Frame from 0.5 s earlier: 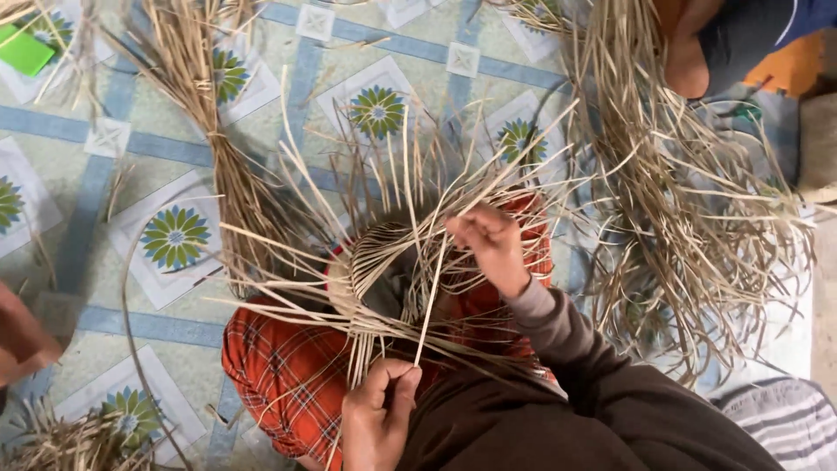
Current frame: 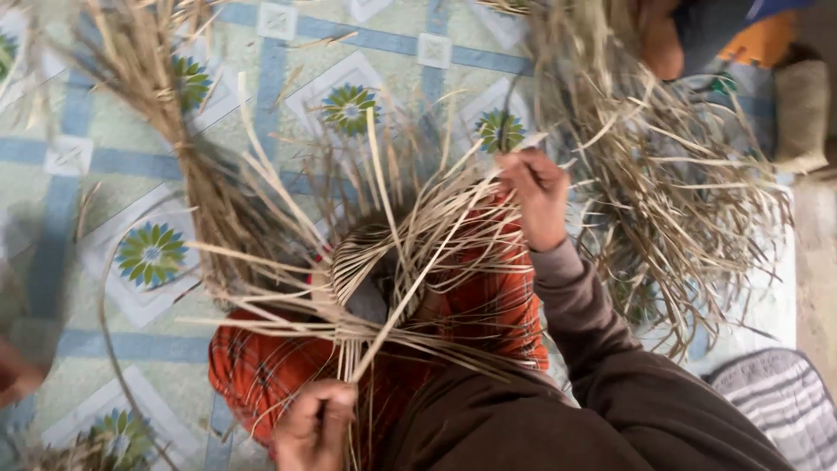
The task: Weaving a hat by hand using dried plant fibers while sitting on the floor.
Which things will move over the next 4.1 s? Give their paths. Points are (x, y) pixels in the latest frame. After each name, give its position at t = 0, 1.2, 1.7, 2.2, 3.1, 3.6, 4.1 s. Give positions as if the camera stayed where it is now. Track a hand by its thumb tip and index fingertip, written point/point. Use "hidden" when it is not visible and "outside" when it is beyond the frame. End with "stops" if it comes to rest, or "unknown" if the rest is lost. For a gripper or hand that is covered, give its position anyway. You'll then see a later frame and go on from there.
long dried fiber strip: (421, 277) hidden hidden (303, 419) (367, 320) (322, 395) (314, 360)
left hand: (337, 401)/(341, 396) (175, 407)/(172, 407) outside outside (261, 442)/(269, 437) (311, 416)/(311, 412) (263, 433)/(263, 432)
right hand: (507, 162)/(501, 158) (431, 175)/(427, 179) (458, 177)/(465, 210) (358, 384)/(323, 378) (514, 145)/(518, 140) (336, 377)/(325, 372) (370, 291)/(363, 288)

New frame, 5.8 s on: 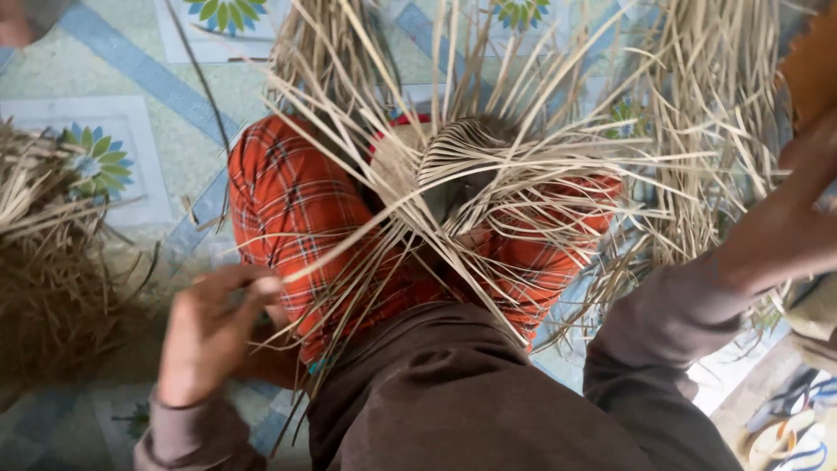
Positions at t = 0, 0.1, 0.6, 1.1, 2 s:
long dried fiber strip: (425, 191) (439, 231) (387, 274) (349, 248) (404, 201)
left hand: (278, 287)/(288, 278) (330, 293)/(338, 280) (372, 271)/(364, 267) (277, 278)/(262, 288) (399, 213)/(393, 209)

